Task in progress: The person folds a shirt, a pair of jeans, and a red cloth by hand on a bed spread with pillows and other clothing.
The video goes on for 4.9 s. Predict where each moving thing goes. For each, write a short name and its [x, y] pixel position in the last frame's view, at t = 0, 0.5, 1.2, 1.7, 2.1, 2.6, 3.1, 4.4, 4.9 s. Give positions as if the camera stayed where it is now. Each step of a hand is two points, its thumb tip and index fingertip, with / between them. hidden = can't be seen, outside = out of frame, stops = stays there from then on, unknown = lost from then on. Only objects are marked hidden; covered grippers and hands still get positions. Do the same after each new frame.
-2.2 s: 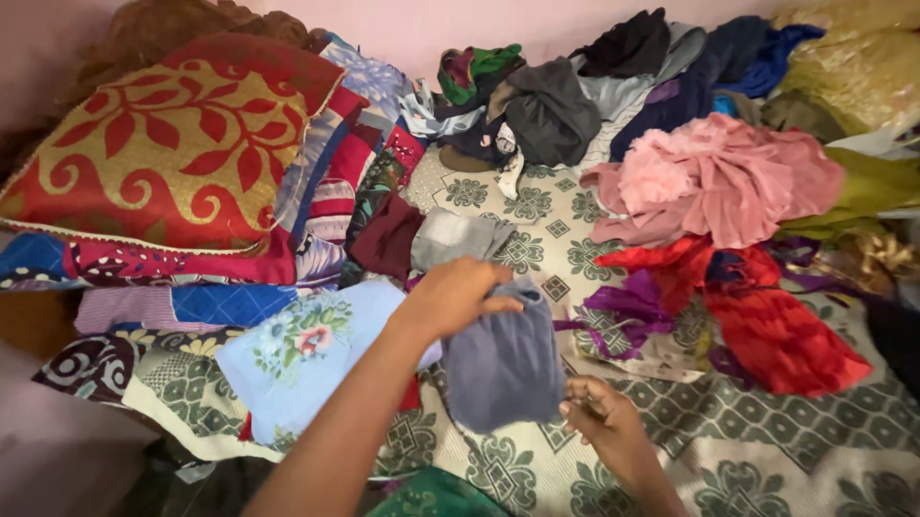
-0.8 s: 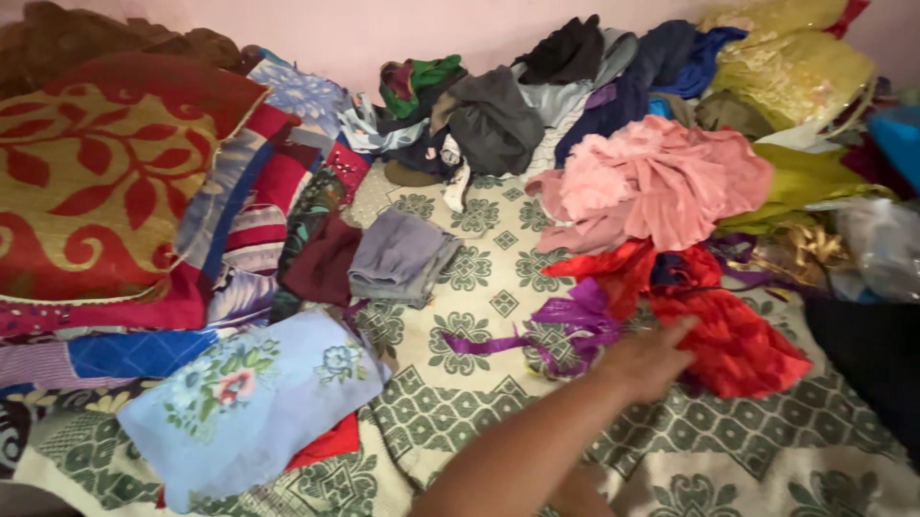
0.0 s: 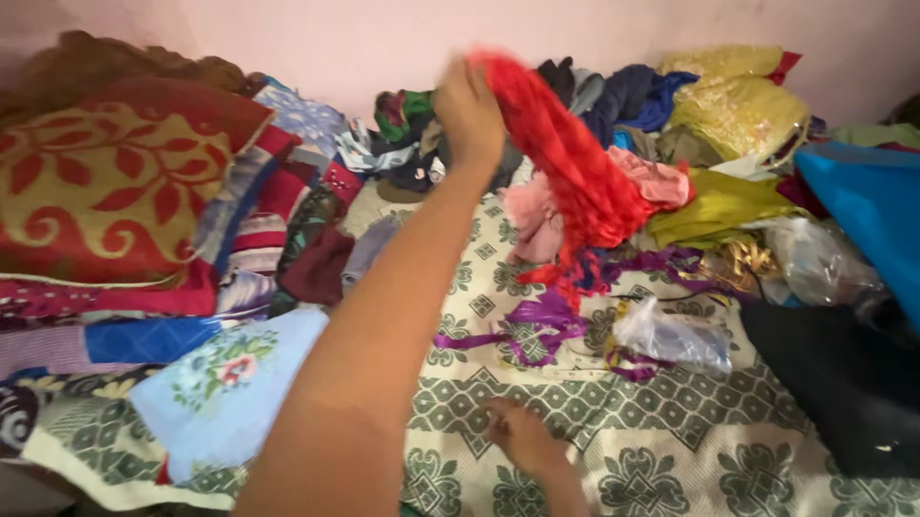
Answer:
sheer red striped cloth: [575, 172] [329, 325] [514, 389] [598, 339] [561, 405] [537, 447] [594, 462] [560, 503] [547, 501]
left hand: [473, 58]/[476, 71] [373, 125]/[368, 128] [435, 441]/[447, 389] [306, 287]/[314, 264] [336, 322]/[342, 308] [429, 445]/[442, 379] [490, 375]/[465, 383] [455, 416]/[434, 447] [471, 445]/[461, 480]
right hand: [487, 431]/[482, 409] [479, 437]/[476, 396] [641, 319]/[644, 290] [761, 337]/[760, 284] [756, 359]/[745, 312] [558, 376]/[553, 353] [766, 431]/[742, 417] [580, 466]/[583, 399] [541, 451]/[539, 429]

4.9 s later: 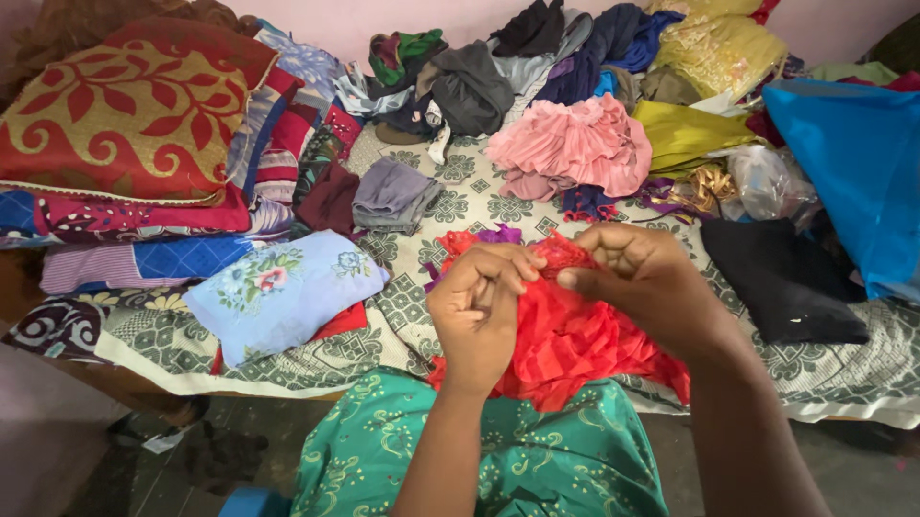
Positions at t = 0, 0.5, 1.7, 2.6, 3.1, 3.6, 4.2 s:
sheer red striped cloth: [563, 333] [572, 347] [548, 334] [554, 351] [544, 345] [553, 341] [542, 336]
left hand: [521, 269]/[517, 286] [563, 285]/[559, 275] [494, 234]/[494, 235] [549, 289]/[535, 281] [498, 258]/[483, 266] [553, 280]/[531, 227] [498, 258]/[486, 260]
right hand: [566, 281]/[563, 271] [564, 289]/[558, 272] [570, 267]/[575, 264] [564, 304]/[561, 291] [559, 301]/[573, 290] [571, 269]/[561, 261] [561, 276]/[563, 258]

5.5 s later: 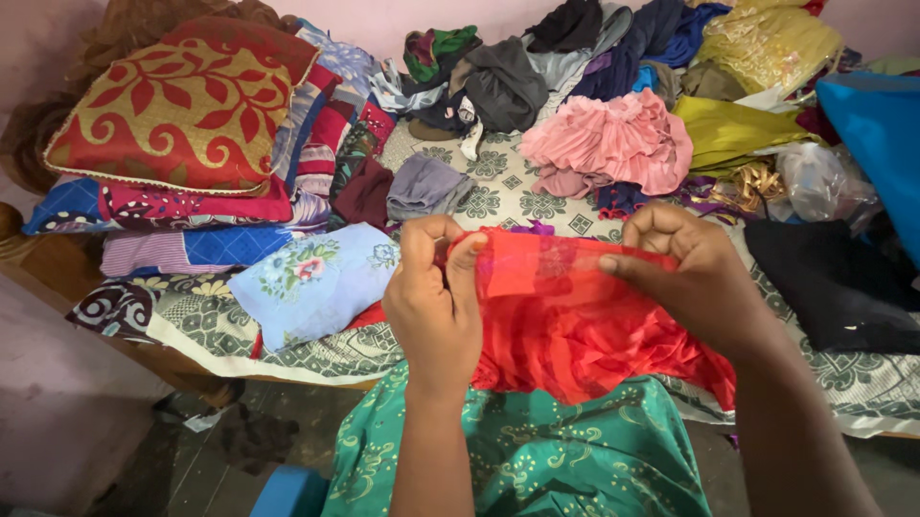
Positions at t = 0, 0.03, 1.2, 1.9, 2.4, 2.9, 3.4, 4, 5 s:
sheer red striped cloth: [568, 316] [568, 316] [585, 324] [579, 315] [581, 326] [568, 306] [561, 306] [543, 305] [589, 331]
left hand: [478, 232]/[455, 236] [475, 231]/[453, 236] [563, 249]/[560, 214] [511, 237]/[503, 233] [560, 253]/[560, 238] [467, 222]/[463, 219] [446, 224]/[443, 216] [400, 220]/[398, 218] [584, 268]/[578, 256]
right hand: [608, 268]/[630, 255] [609, 268]/[629, 258] [597, 257]/[599, 246] [627, 236]/[621, 227] [589, 260]/[591, 243] [649, 240]/[650, 211] [639, 251]/[644, 230] [634, 269]/[633, 252] [606, 270]/[604, 253]

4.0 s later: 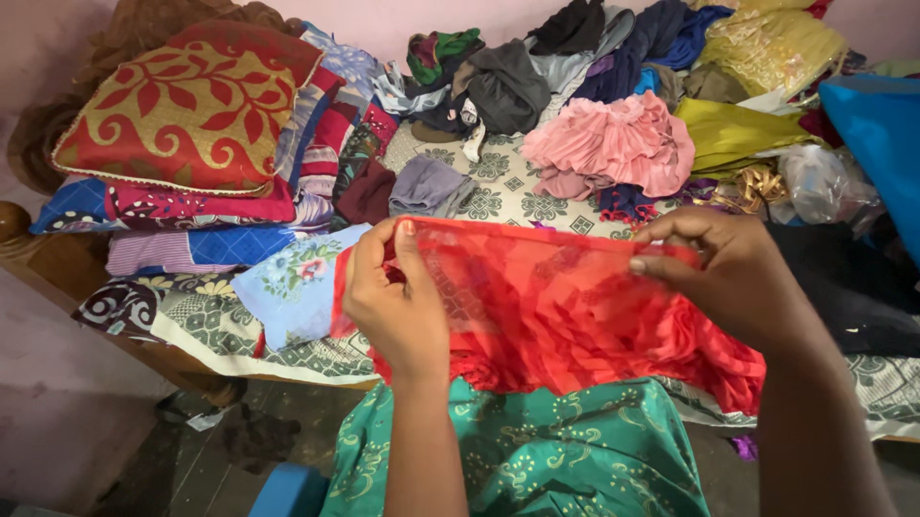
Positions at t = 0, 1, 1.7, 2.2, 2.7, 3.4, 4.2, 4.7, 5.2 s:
sheer red striped cloth: [543, 309] [589, 335] [577, 308] [598, 333] [574, 311] [597, 321] [609, 331] [584, 300] [577, 310]
left hand: [403, 224]/[401, 222] [585, 272]/[579, 260] [481, 242]/[470, 235] [585, 265]/[578, 245] [490, 240]/[483, 232] [557, 260]/[555, 242] [592, 257]/[589, 243] [494, 229]/[489, 224] [489, 249]/[486, 235]
right hand: [635, 273]/[634, 256] [607, 275]/[604, 257] [677, 221]/[668, 215] [615, 259]/[613, 241] [650, 244]/[655, 220] [651, 274]/[635, 234] [633, 257]/[626, 230] [725, 215]/[732, 188] [689, 228]/[687, 221]

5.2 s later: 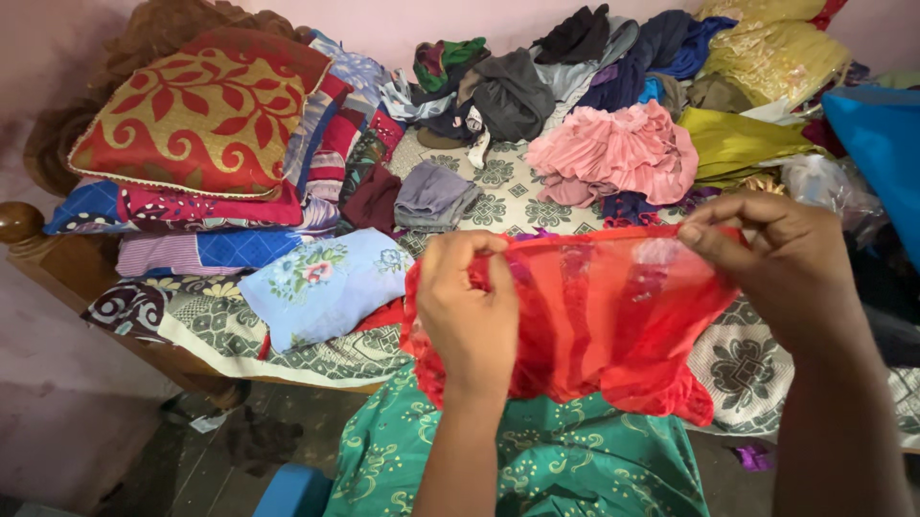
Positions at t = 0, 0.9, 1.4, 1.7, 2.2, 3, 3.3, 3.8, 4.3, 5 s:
sheer red striped cloth: [582, 316] [616, 356] [584, 330] [576, 320] [600, 354] [562, 316] [580, 331] [597, 356] [566, 326] [593, 354]
left hand: [496, 254]/[494, 240] [633, 306]/[629, 289] [527, 254]/[525, 237] [472, 243]/[461, 233] [602, 280]/[599, 243] [426, 232]/[433, 238] [518, 247]/[511, 226] [600, 284]/[604, 284] [467, 232]/[468, 240] [586, 287]/[589, 281]
right hand: [693, 236]/[691, 229] [646, 296]/[625, 278] [672, 304]/[670, 295] [688, 281]/[677, 286] [630, 282]/[620, 287] [693, 262]/[693, 262] [673, 253]/[670, 250] [631, 298]/[627, 264] [647, 278]/[642, 288] [619, 289]/[607, 265]

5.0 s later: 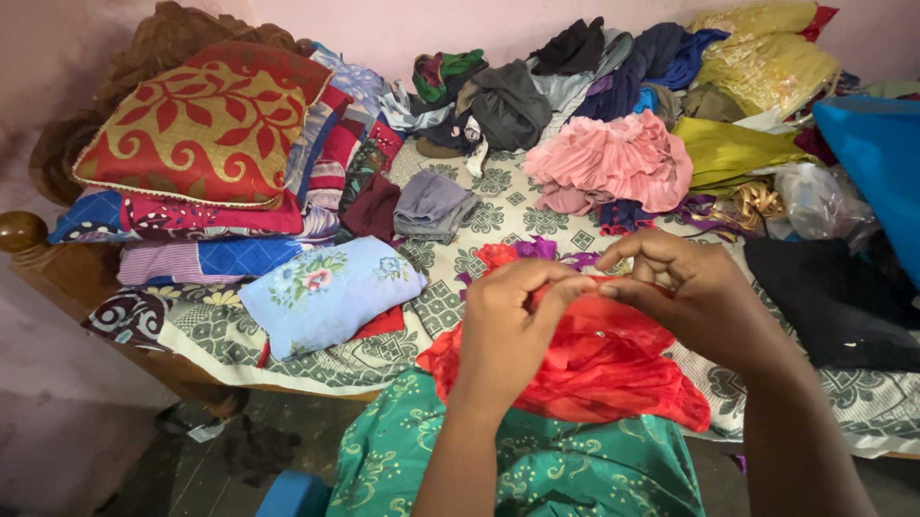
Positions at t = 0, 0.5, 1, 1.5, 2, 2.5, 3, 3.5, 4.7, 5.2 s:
sheer red striped cloth: [589, 356] [562, 328] [591, 347] [592, 351] [575, 332] [592, 358] [575, 345] [592, 366] [572, 363] [590, 363]
left hand: [582, 290]/[585, 284] [465, 245]/[462, 246] [583, 270]/[557, 223] [574, 272]/[572, 272] [503, 248]/[501, 241] [585, 285]/[582, 263] [523, 249]/[520, 244] [593, 294]/[592, 258] [526, 249]/[522, 251] [556, 261]/[536, 233]
right hand: [614, 293]/[603, 269] [658, 243]/[648, 233] [637, 251]/[628, 247] [610, 287]/[612, 277] [651, 252]/[643, 241] [604, 286]/[601, 269] [655, 256]/[650, 242] [619, 286]/[613, 267] [567, 300]/[556, 279] [574, 303]/[579, 258]

